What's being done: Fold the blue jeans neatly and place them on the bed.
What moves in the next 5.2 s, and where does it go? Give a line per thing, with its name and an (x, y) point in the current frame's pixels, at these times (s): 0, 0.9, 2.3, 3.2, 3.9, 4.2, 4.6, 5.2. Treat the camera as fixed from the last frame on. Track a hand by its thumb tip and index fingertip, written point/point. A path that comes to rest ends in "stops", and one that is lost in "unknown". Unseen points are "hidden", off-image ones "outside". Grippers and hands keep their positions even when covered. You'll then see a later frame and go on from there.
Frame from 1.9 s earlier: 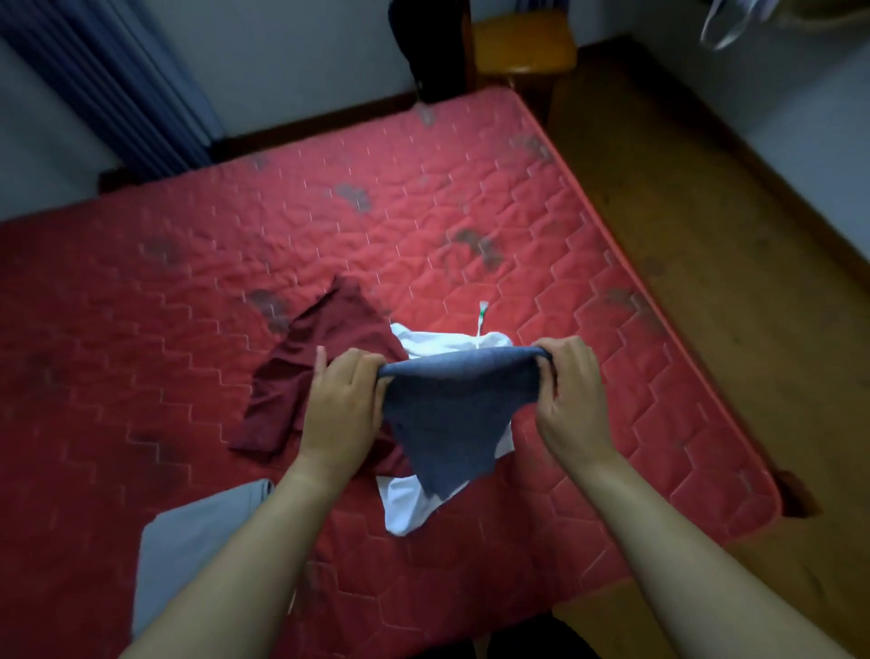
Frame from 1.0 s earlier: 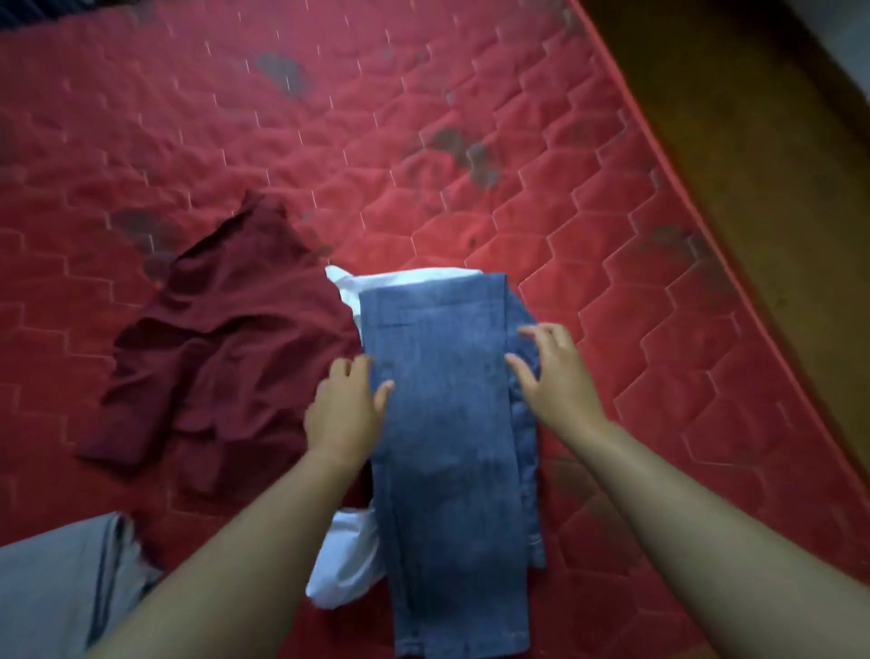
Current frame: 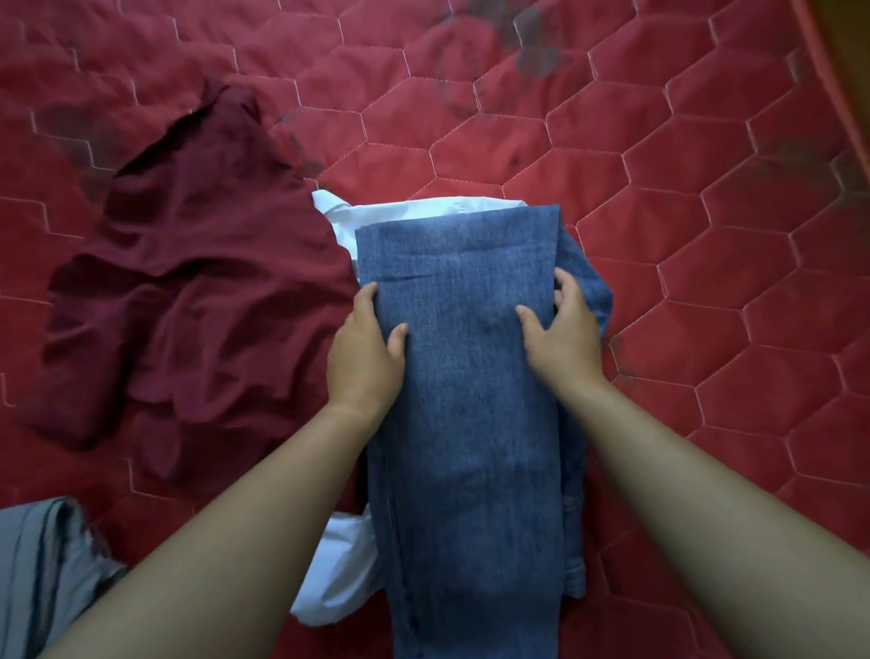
blue jeans: (469, 428) (474, 395) (480, 378) (491, 481) (496, 539) (501, 531) (513, 554) (504, 532)
left hand: (401, 320)/(371, 279) (435, 302)/(412, 250) (433, 222)/(426, 184) (453, 479)/(453, 458) (452, 586)/(438, 542) (429, 477)/(390, 437) (427, 523)/(400, 474) (451, 464)/(381, 431)
right hand: (521, 304)/(549, 266) (511, 224)/(574, 177) (498, 285)/(509, 241) (575, 453)/(565, 433) (549, 614)/(552, 587) (565, 509)/(596, 460) (596, 498)/(660, 444) (552, 481)/(649, 451)

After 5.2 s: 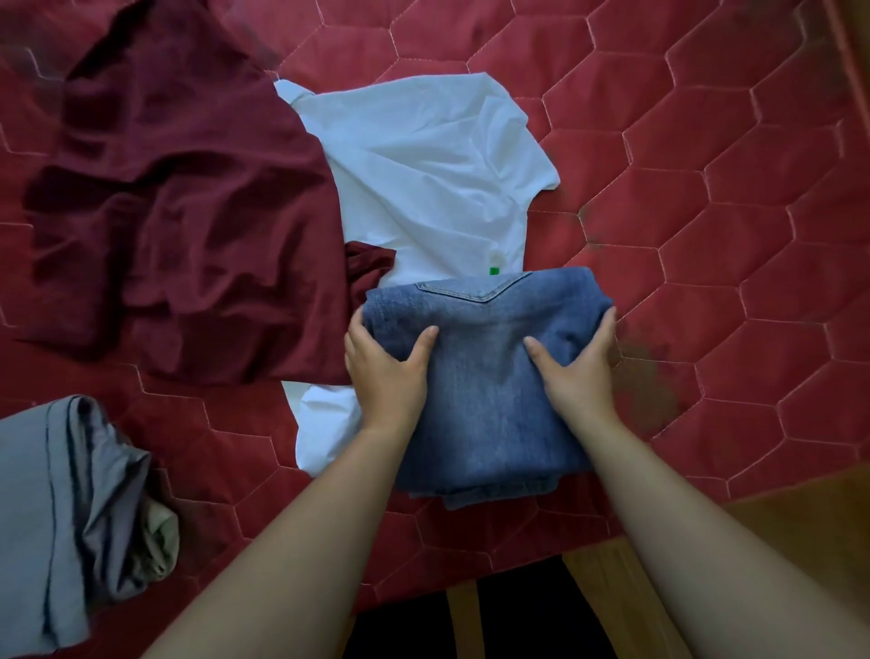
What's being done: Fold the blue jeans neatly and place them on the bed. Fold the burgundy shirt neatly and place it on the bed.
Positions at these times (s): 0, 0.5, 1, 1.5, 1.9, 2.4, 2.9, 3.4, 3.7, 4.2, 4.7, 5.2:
blue jeans: (484, 380) (486, 383) (490, 384) (119, 485) outside outside outside stops
burgundy shirt: (190, 215) (190, 215) (190, 215) (190, 215) (190, 215) (190, 215) (190, 215) (190, 215) (191, 228) (225, 244) (258, 267) (247, 266)
left hand: (433, 326)/(367, 308) (431, 312)/(350, 286) (420, 314)/(338, 285) (33, 405)/outside outside outside outside (100, 330)/(84, 287) (156, 247)/(131, 213) (105, 190)/(68, 162) (139, 199)/(123, 192) (152, 203)/(149, 199)
right hand: (527, 339)/(615, 306) (518, 338)/(560, 287) (530, 337)/(559, 280) (196, 406)/(219, 335) outside (1, 528)/(14, 457) (1, 518)/(26, 447) (216, 273)/(240, 220) (273, 265)/(283, 257) (214, 229)/(230, 172) (288, 272)/(304, 227) (307, 236)/(328, 212)

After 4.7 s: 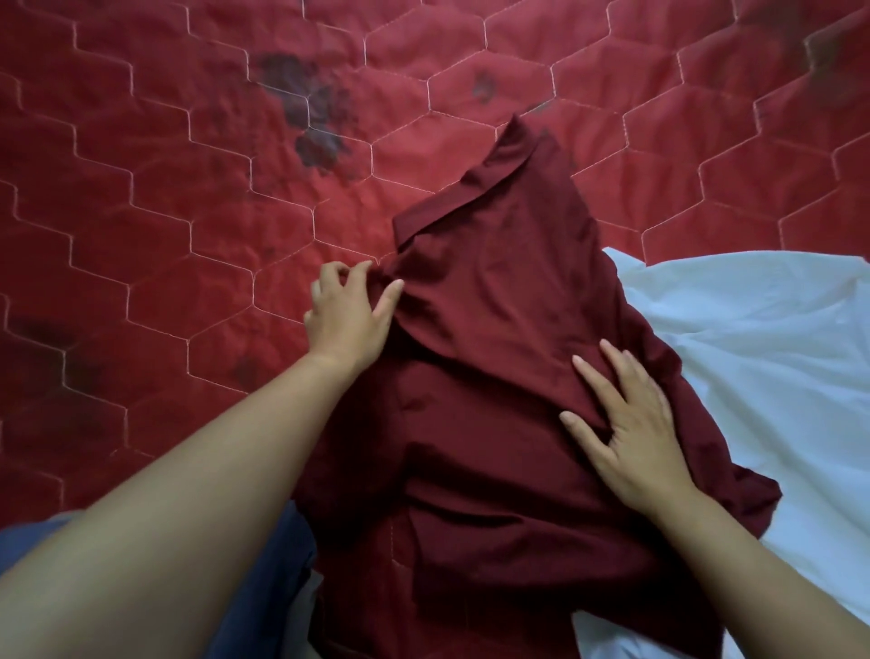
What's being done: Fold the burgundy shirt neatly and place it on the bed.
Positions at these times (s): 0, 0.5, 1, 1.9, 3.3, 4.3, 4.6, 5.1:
burgundy shirt: (510, 387) (534, 400) (565, 420) (568, 415) hidden hidden hidden hidden
left hand: (398, 281)/(366, 263) (452, 307)/(448, 301) (534, 349)/(549, 324) (532, 235)/(538, 214) unknown
right hand: (566, 413)/(576, 356) (622, 387)/(629, 355) (651, 392)/(658, 366) (717, 329)/(710, 338) unknown

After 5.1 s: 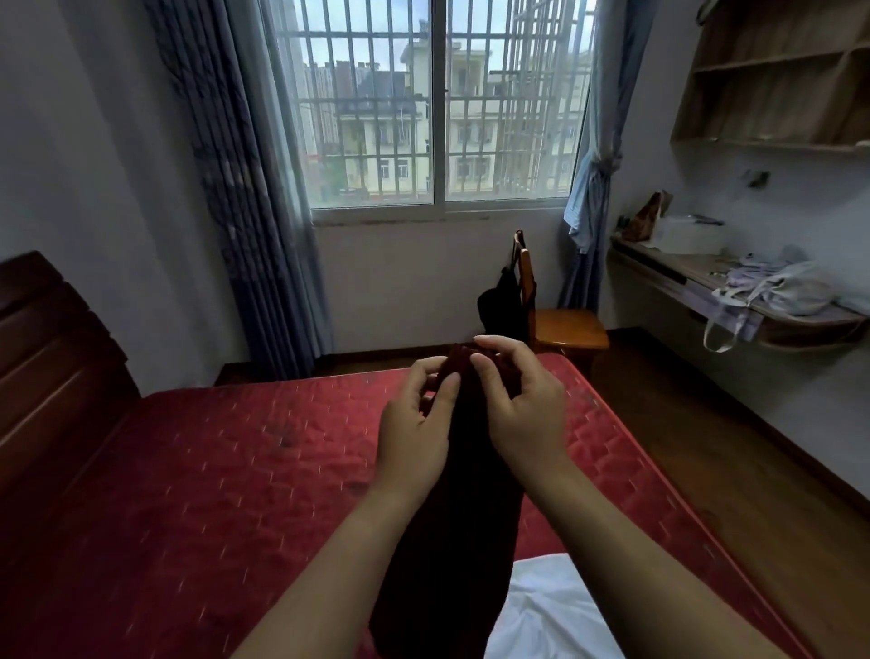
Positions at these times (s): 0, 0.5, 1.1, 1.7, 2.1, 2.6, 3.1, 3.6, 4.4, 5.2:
burgundy shirt: (455, 523) (563, 564) (606, 655) outside outside outside outside outside (636, 610) (626, 626)
left hand: (457, 372)/(467, 359) (511, 555)/(508, 530) (515, 618)/(514, 620) outside outside outside outside outside (568, 551)/(549, 534) (541, 605)/(523, 612)
right hand: (476, 355)/(475, 336) (565, 399)/(557, 388) (628, 457)/(625, 442) outside outside outside outside outside (630, 496)/(641, 480) (617, 626)/(614, 593)

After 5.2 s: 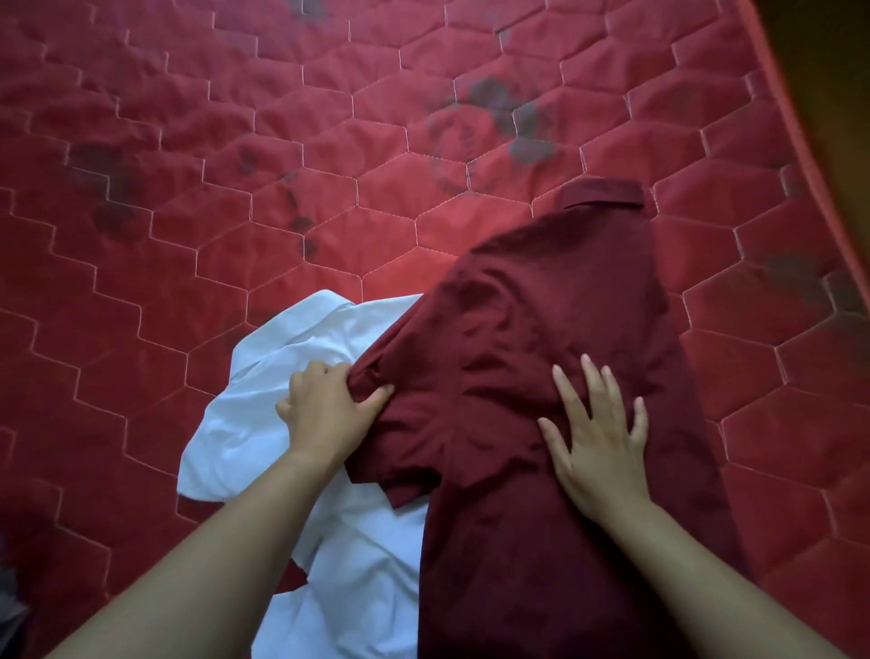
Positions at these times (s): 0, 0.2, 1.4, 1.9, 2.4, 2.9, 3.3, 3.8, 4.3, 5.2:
burgundy shirt: (557, 428) (558, 435) (624, 497) (596, 413) (599, 381) (615, 458) (628, 478) (726, 415) (606, 260) (695, 466)
left hand: (390, 381)/(356, 389) (373, 379)/(358, 380) (553, 377)/(548, 361) (552, 286)/(555, 253) (546, 316)/(540, 270) (522, 481)/(509, 426) (516, 581)/(504, 504) (527, 391)/(514, 329) (519, 296)/(456, 269) (602, 552)/(573, 486)
right hand: (541, 420)/(557, 365) (558, 439)/(580, 385) (668, 436)/(683, 403) (637, 276)/(646, 250) (649, 323)/(668, 286) (681, 520)/(712, 466) (719, 605)/(747, 532) (844, 430)/(855, 396) (677, 298)/(727, 268) (771, 551)/(809, 483)

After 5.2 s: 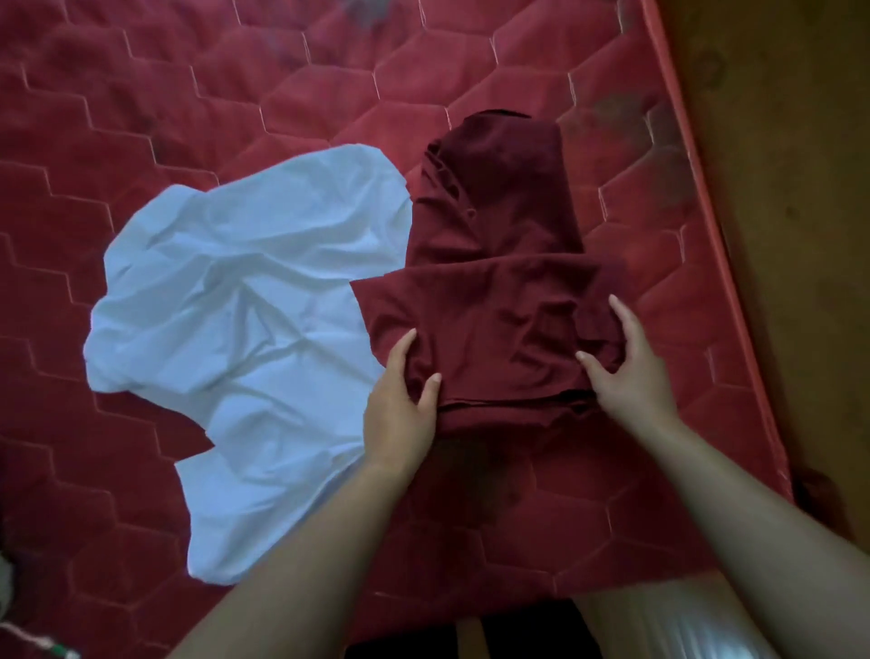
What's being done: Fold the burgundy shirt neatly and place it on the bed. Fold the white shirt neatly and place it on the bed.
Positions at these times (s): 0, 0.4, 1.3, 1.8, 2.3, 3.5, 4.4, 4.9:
burgundy shirt: (496, 292) (505, 324) (550, 318) (507, 269) (530, 343) (446, 330) stops
white shirt: (258, 340) (258, 340) (258, 340) (258, 340) (258, 340) (243, 375) (230, 362) (220, 351)
left hand: (437, 375)/(413, 329) (454, 428)/(458, 389) (435, 343)/(455, 327) (425, 282)/(376, 237) (466, 371)/(418, 319) (222, 330)/(203, 284) (222, 306)/(216, 258) (220, 293)/(200, 247)
right hand: (577, 356)/(608, 298) (543, 430)/(539, 393) (604, 313)/(594, 295) (572, 252)/(615, 210) (578, 321)/(608, 279) (281, 291)/(284, 257) (315, 242)/(335, 202) (327, 307)/(336, 271)

